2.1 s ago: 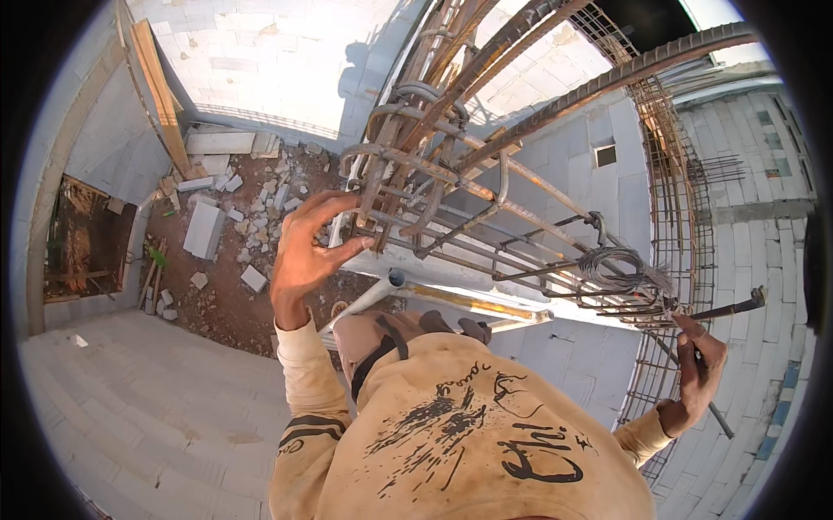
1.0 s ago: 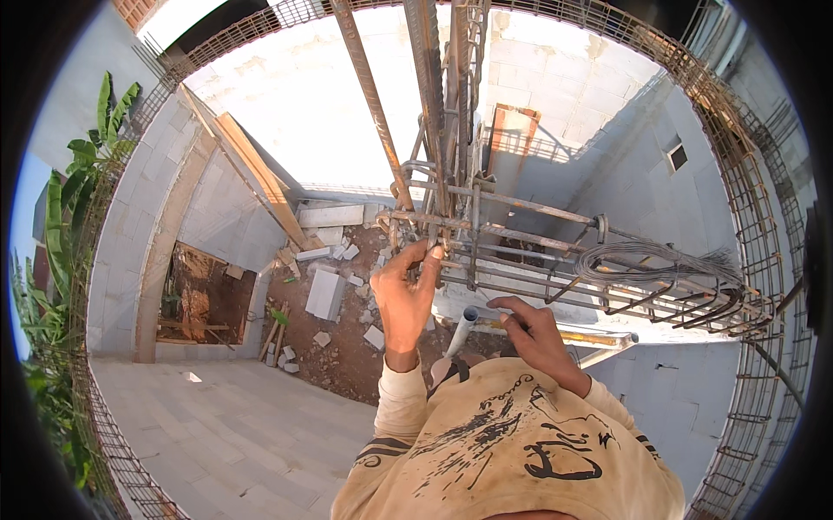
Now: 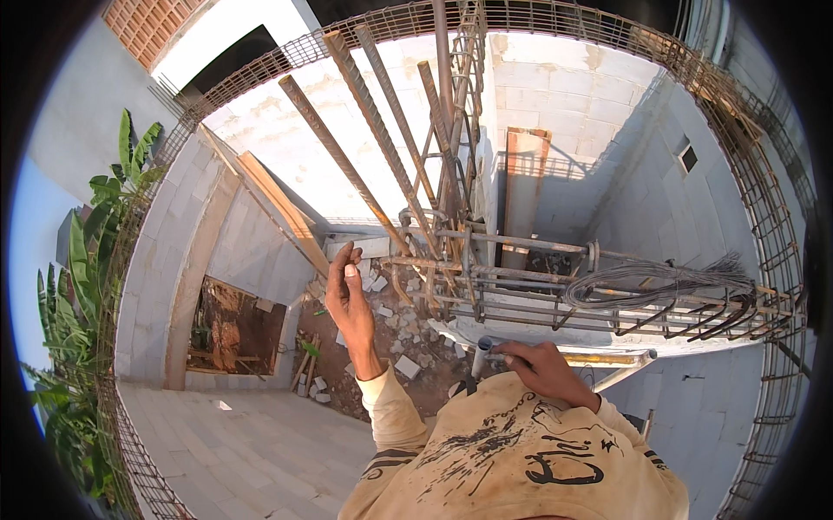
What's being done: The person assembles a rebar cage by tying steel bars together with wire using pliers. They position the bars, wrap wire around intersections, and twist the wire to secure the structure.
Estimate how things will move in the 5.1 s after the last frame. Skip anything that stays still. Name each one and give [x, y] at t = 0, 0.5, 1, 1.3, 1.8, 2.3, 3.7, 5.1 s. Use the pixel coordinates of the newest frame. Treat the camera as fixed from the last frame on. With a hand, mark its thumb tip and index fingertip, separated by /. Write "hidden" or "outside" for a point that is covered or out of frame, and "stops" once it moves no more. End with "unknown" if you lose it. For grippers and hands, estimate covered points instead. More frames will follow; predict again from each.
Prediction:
short piece of tie wire: [479, 347] [482, 347] [472, 339] [504, 355] [544, 382] [623, 168] [530, 165] [802, 330]
left hand: [351, 262]/[347, 245] [363, 273]/[374, 251] [426, 306]/[426, 299] [489, 327]/[489, 316] [531, 377]/[540, 358] [459, 284]/[416, 230] [398, 218]/[405, 218] [425, 263]/[446, 241]
right hand: [511, 361]/[501, 350] [520, 365]/[507, 354] [525, 380]/[510, 367] [543, 385]/[530, 370] [576, 410]/[567, 386] [696, 198]/[676, 169] [572, 149]/[549, 147] [672, 260]/[620, 223]

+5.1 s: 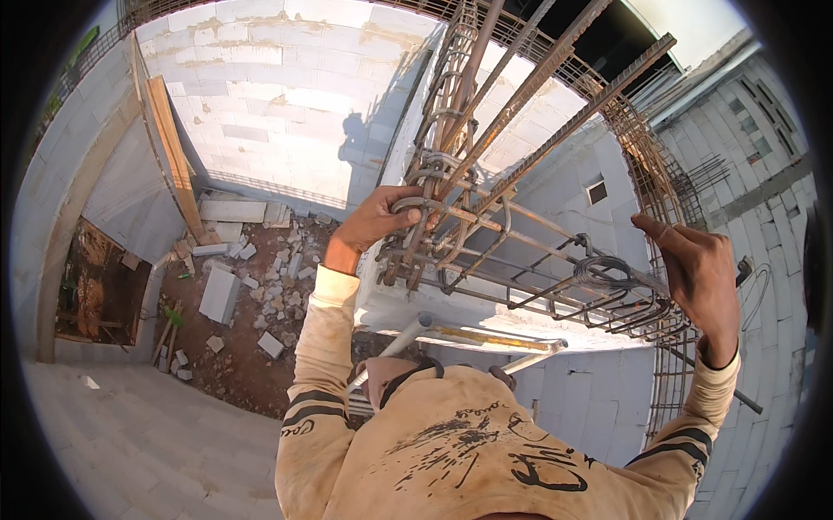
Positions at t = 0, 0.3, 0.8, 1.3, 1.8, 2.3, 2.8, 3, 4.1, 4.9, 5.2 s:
short piece of tie wire: [752, 286] [749, 295] [593, 285] [561, 353] [559, 160] [469, 150] [437, 156] [429, 153] [450, 161] [463, 156] [465, 155]
left hand: [424, 216]/[431, 201] [419, 218]/[430, 205] [406, 218]/[411, 202] [376, 206]/[376, 192] [414, 142]/[407, 136] [435, 153]/[438, 129] [417, 153]/[398, 147] [413, 147]/[393, 149] [447, 162]/[431, 151] [466, 153]/[448, 136] [472, 155]/[448, 150]
right hand: [672, 249]/[647, 219] [675, 247]/[655, 219] [628, 308]/[609, 284] [586, 361]/[570, 349] [596, 185]/[579, 168] [497, 163]/[475, 149] [463, 167]/[444, 157] [459, 170]/[438, 160] [473, 157]/[467, 163] [472, 159]/[472, 156] [474, 155]/[468, 150]

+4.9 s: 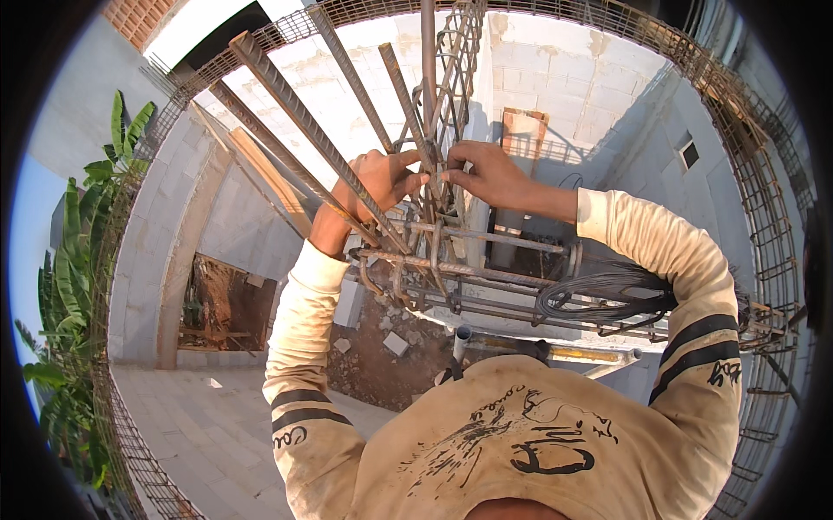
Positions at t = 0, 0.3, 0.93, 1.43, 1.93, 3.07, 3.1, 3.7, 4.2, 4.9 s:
steel tying pliers: [719, 327] [719, 327] [719, 327] [719, 327] [719, 327] [719, 327] [719, 327] [730, 321] hidden [614, 134]
short piece of tie wire: [436, 177] [440, 175] [452, 185] [440, 168] [436, 168] [509, 157] [511, 158] [514, 158] [487, 163] [478, 157]
left hand: [426, 178]/[415, 162] [438, 176]/[425, 174] [436, 174]/[429, 178] [434, 178]/[427, 177] [435, 179]/[426, 176] [411, 171]/[402, 180] [410, 171]/[401, 179] [419, 169]/[413, 174] [424, 177]/[418, 182] [431, 175]/[425, 172]
right hand: [447, 177]/[454, 171] [447, 173]/[447, 166] [475, 200]/[470, 190] [440, 147]/[441, 150] [461, 180]/[442, 166] [785, 359]/[784, 349] [777, 361]/[774, 354] [703, 325]/[703, 328] [766, 443]/[770, 422] [650, 226]/[654, 212]

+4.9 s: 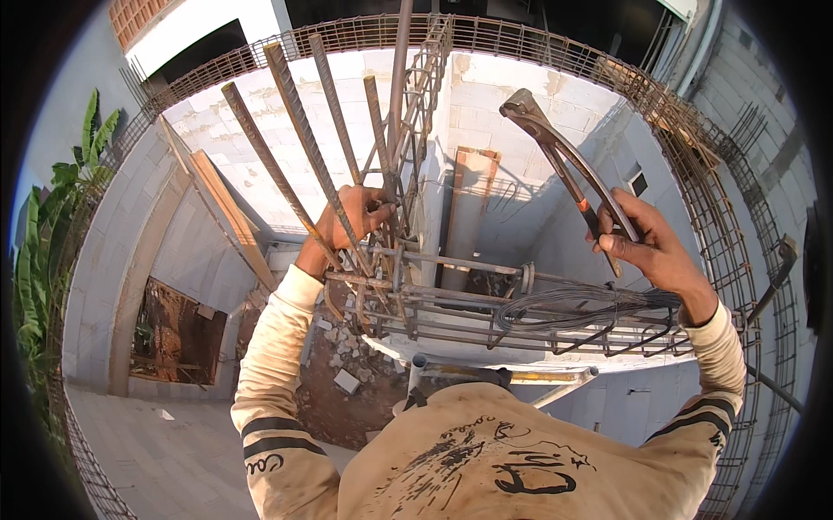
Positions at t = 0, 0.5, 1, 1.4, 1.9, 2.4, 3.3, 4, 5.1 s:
steel tying pliers: [562, 162] [465, 208] [460, 207] [460, 204] [462, 186] [462, 192] [455, 202] [460, 196] [451, 209]
short piece of tie wire: [436, 190] [418, 199] [414, 201] [418, 194] [411, 200] [408, 202] [402, 207] [401, 209] [397, 212]
left hand: [391, 206]/[385, 203] [391, 204]/[391, 202] [392, 203]/[394, 198] [383, 206]/[386, 201] [397, 207]/[395, 198] [389, 209]/[396, 195] [393, 216]/[381, 194] [388, 218]/[377, 180] [382, 219]/[379, 192]
right hand: [596, 241]/[600, 230] [507, 233]/[497, 219] [500, 234]/[493, 220] [497, 231]/[493, 218] [508, 187]/[502, 160] [521, 208]/[509, 185] [499, 181]/[511, 208] [523, 202]/[516, 189] [502, 223]/[497, 193]

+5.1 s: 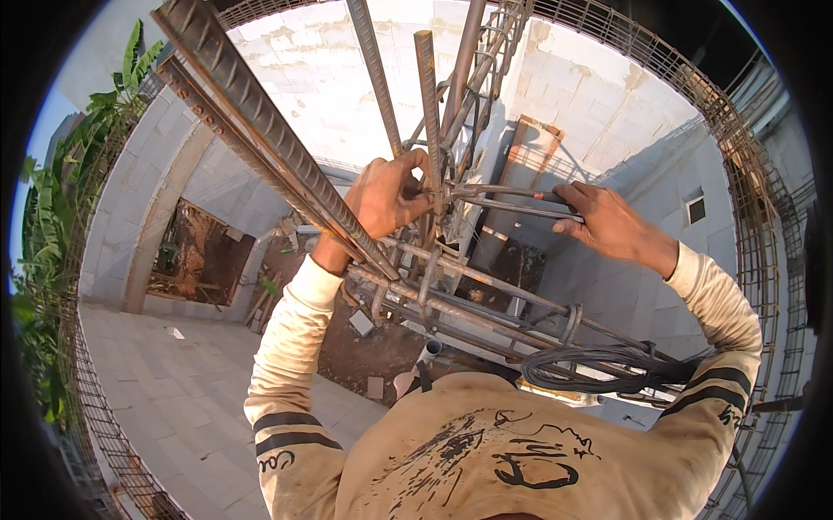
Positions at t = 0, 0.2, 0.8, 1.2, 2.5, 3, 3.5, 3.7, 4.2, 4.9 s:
steel tying pliers: [505, 199] [488, 210] [505, 210] [505, 201] [506, 222] [503, 200] [504, 195] [498, 203] [507, 195] [512, 212]
left hand: [423, 201]/[426, 166] [425, 201]/[427, 166] [424, 202]/[426, 177] [428, 202]/[422, 176] [426, 196]/[414, 184] [427, 198]/[422, 177] [430, 197]/[423, 171] [429, 200]/[425, 177] [429, 194]/[433, 163] [429, 196]/[436, 164]
right hand: [559, 232]/[560, 194] [510, 229]/[505, 201] [564, 254]/[557, 231] [567, 235]/[568, 220] [545, 237]/[551, 264] [567, 232]/[567, 209] [567, 222]/[561, 187] [555, 224]/[549, 186] [557, 217]/[567, 186] [555, 250]/[562, 242]

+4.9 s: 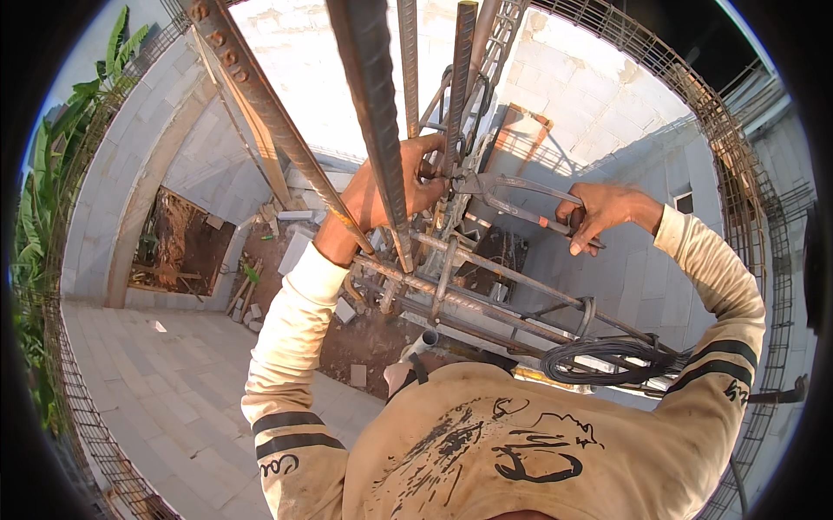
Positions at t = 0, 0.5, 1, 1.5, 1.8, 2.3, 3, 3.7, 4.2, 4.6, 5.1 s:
steel tying pliers: [518, 201] [514, 176] [516, 198] [520, 179] [530, 226] [638, 147] [488, 381] [438, 380] [412, 418] [463, 398] [458, 373]
short piece of tie wire: [453, 182] [452, 178] [455, 183] [456, 175] [485, 199] [615, 89] [329, 354] [238, 349] [155, 333] [172, 350] [195, 341]
left hand: [437, 182]/[444, 150] [436, 181]/[442, 151] [436, 181]/[443, 150] [438, 181]/[442, 152] [436, 181]/[439, 148] [434, 189]/[431, 164] [421, 428]/[385, 299] [173, 359]/[168, 352] [129, 337]/[142, 320] [145, 345]/[158, 332] [199, 334]/[213, 323]
right hand: [563, 243]/[567, 233] [565, 203]/[575, 148] [562, 242]/[568, 229] [572, 205]/[572, 152] [575, 219]/[576, 246] [673, 219]/[676, 204] [558, 442]/[553, 418] [493, 442]/[507, 424] [449, 452]/[449, 434] [476, 435]/[482, 418] [482, 417]/[481, 398]

